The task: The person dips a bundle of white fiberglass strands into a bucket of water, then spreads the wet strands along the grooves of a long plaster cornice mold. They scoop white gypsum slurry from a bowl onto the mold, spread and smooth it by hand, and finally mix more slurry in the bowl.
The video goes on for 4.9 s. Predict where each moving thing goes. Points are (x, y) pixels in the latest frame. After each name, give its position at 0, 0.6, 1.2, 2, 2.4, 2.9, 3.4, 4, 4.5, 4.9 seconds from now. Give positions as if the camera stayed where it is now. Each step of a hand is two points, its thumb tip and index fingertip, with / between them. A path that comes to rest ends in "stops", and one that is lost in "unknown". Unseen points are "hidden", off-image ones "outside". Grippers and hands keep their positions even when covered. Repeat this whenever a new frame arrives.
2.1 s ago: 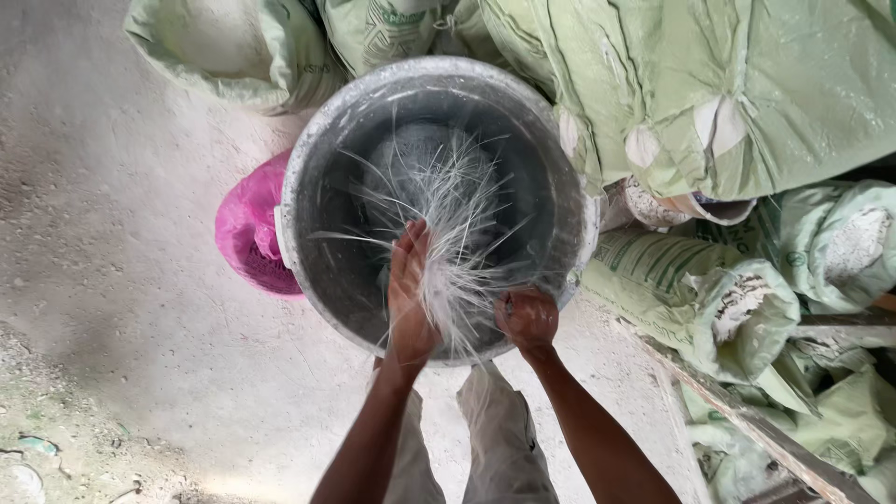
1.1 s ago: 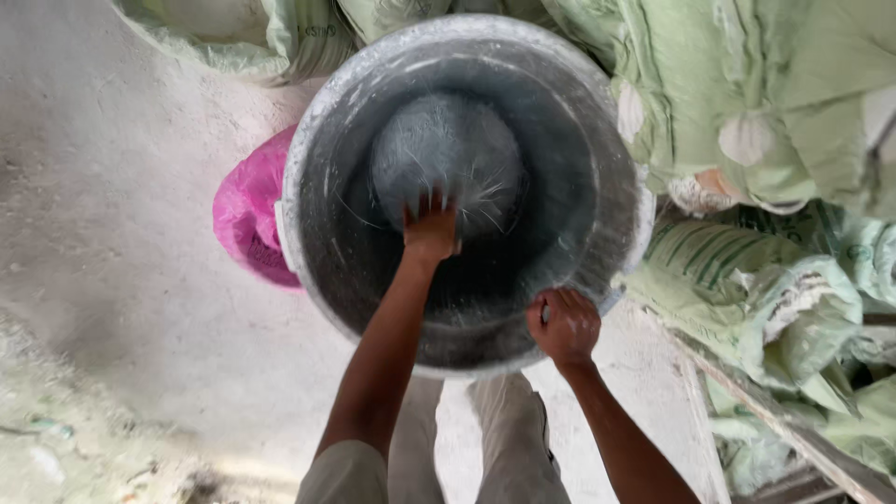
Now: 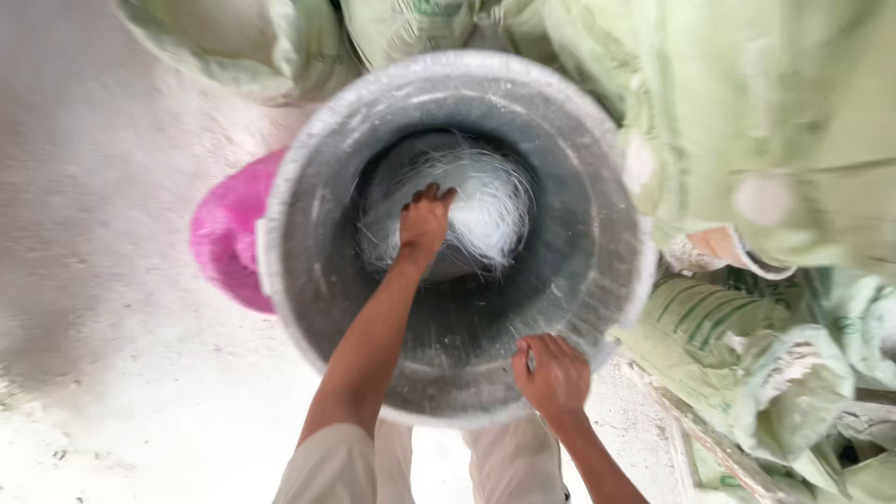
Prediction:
bundle of white fiberglass strands: (473, 207) (478, 291) (771, 374) hidden hidden hidden outside outside outside outside
left hand: (448, 194)/(463, 177) (472, 272)/(499, 245) unknown
right hand: (524, 344)/(524, 343) (465, 325)/(483, 189) (650, 287)/(709, 227) unknown

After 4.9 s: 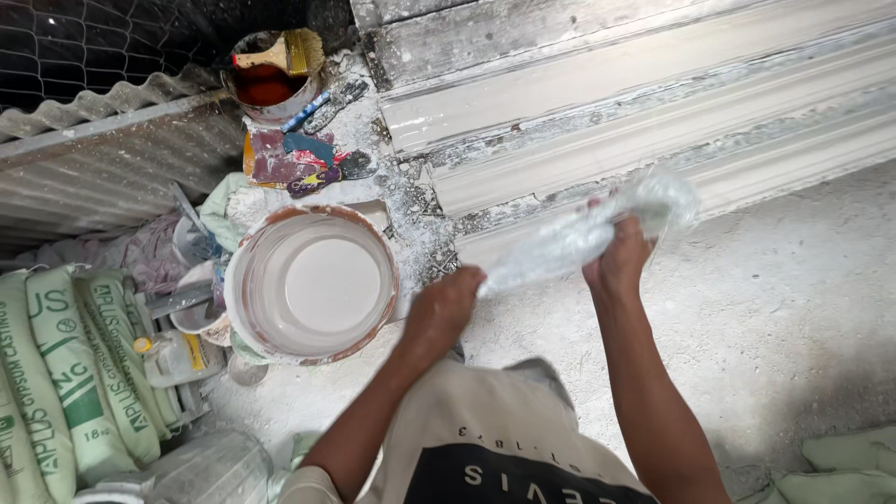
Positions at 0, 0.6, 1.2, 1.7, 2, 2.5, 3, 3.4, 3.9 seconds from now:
bundle of white fiberglass strands: (602, 228) outside outside (585, 34) outside outside (657, 18) outside outside
left hand: (480, 283)/(477, 281) (392, 93)/(388, 99) (429, 96)/(434, 93) (499, 69)/(490, 58) (455, 82)/(450, 90) (525, 80)/(527, 87) (572, 70)/(556, 67) (537, 74)/(513, 78) (576, 71)/(568, 80)
right hand: (611, 206)/(620, 189) outside outside (583, 30)/(610, 9) outside outside (659, 8)/outside outside outside

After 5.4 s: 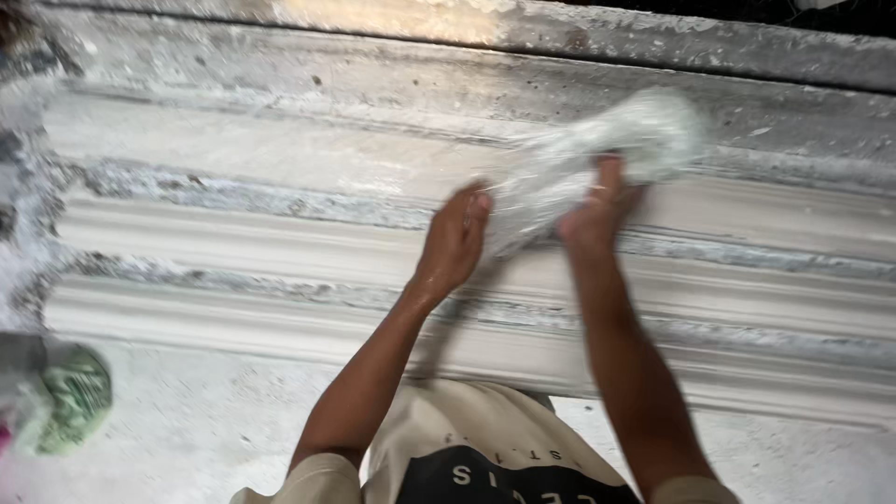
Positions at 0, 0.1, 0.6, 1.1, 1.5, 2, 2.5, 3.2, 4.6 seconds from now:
bundle of white fiberglass strands: (602, 151) (633, 142) (629, 155) (775, 164) (848, 124) (821, 129) (789, 161) (894, 178) outside
left hand: (473, 196)/(471, 188) (495, 203)/(498, 206) (527, 197)/(525, 188) (487, 178)/(471, 155) (515, 178)/(512, 178) (593, 204)/(605, 198) (698, 238)/(692, 233) (715, 242)/(714, 241) (814, 225)/(803, 220)
right hand: (621, 150)/(669, 142) (641, 144)/(667, 140) (653, 143)/(686, 127) (853, 182)/(820, 147) outside (857, 147)/(846, 137) (798, 166)/(769, 164) outside outside

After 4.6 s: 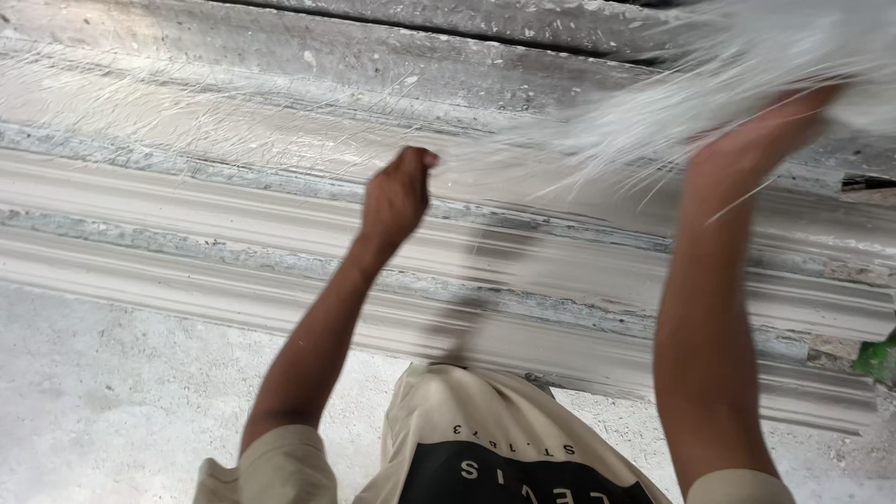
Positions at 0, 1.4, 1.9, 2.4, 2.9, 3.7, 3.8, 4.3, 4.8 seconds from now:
bundle of white fiberglass strands: (756, 77) (882, 115) outside (825, 153) (811, 193) outside outside outside outside
left hand: (419, 163)/(424, 161) (454, 170)/(445, 160) (534, 194)/(525, 200) (625, 214)/(623, 220) (657, 246)/(653, 230) (730, 232)/(737, 224) (673, 208)/(665, 209) (761, 241)/(757, 242) (809, 269)/(805, 243)
right hand: (835, 98)/(815, 66) outside outside (807, 182)/(842, 152) (779, 221)/(839, 210) (882, 187)/outside outside (886, 208)/outside (844, 229)/(886, 215)

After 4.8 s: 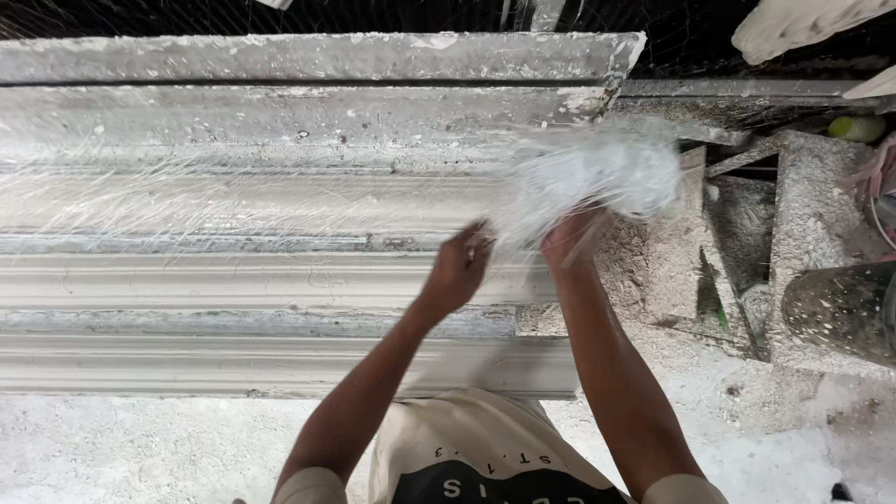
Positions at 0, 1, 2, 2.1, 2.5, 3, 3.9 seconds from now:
bundle of white fiberglass strands: (595, 175) (881, 149) outside outside outside (825, 165) (797, 147)
left hand: (485, 242)/(485, 218) (517, 205)/(508, 212) (533, 206)/(518, 210) (518, 213)/(505, 214) (508, 218)/(494, 219) (581, 201)/(583, 204) (484, 189)/(468, 157)
right hand: (560, 197)/(597, 177) (855, 140)/(872, 137) outside outside outside (797, 183)/(785, 161) (784, 191)/(759, 169)

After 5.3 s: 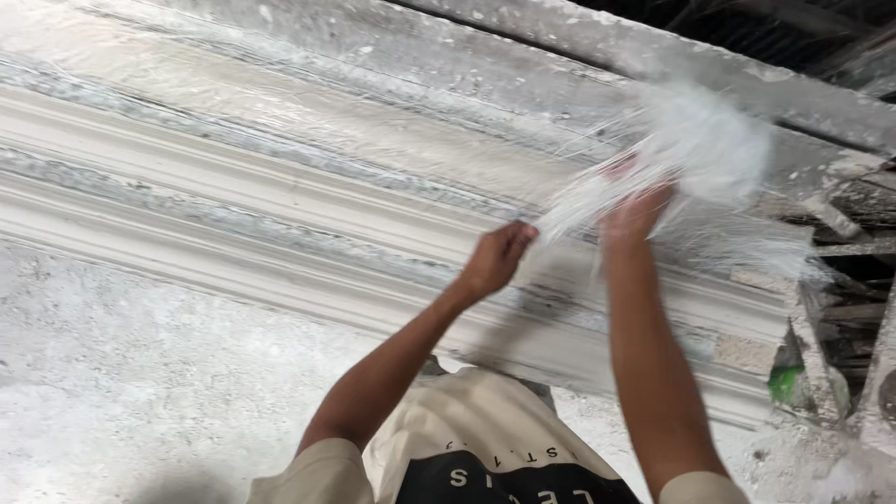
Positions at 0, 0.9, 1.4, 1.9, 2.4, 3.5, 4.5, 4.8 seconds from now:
bundle of white fiberglass strands: (679, 154) (514, 112) (640, 91) (498, 5) (490, 14) (272, 1) outside outside
left hand: (535, 230)/(532, 239) (433, 164)/(441, 149) (287, 102)/(275, 72) (228, 68)/(232, 79) (107, 11)/(108, 26) outside outside outside
right hand: (675, 169)/(656, 145) (540, 134)/(525, 113) (635, 122)/(638, 85) (531, 24)/(525, 23) (474, 14)/(485, 7) (253, 8)/outside outside outside

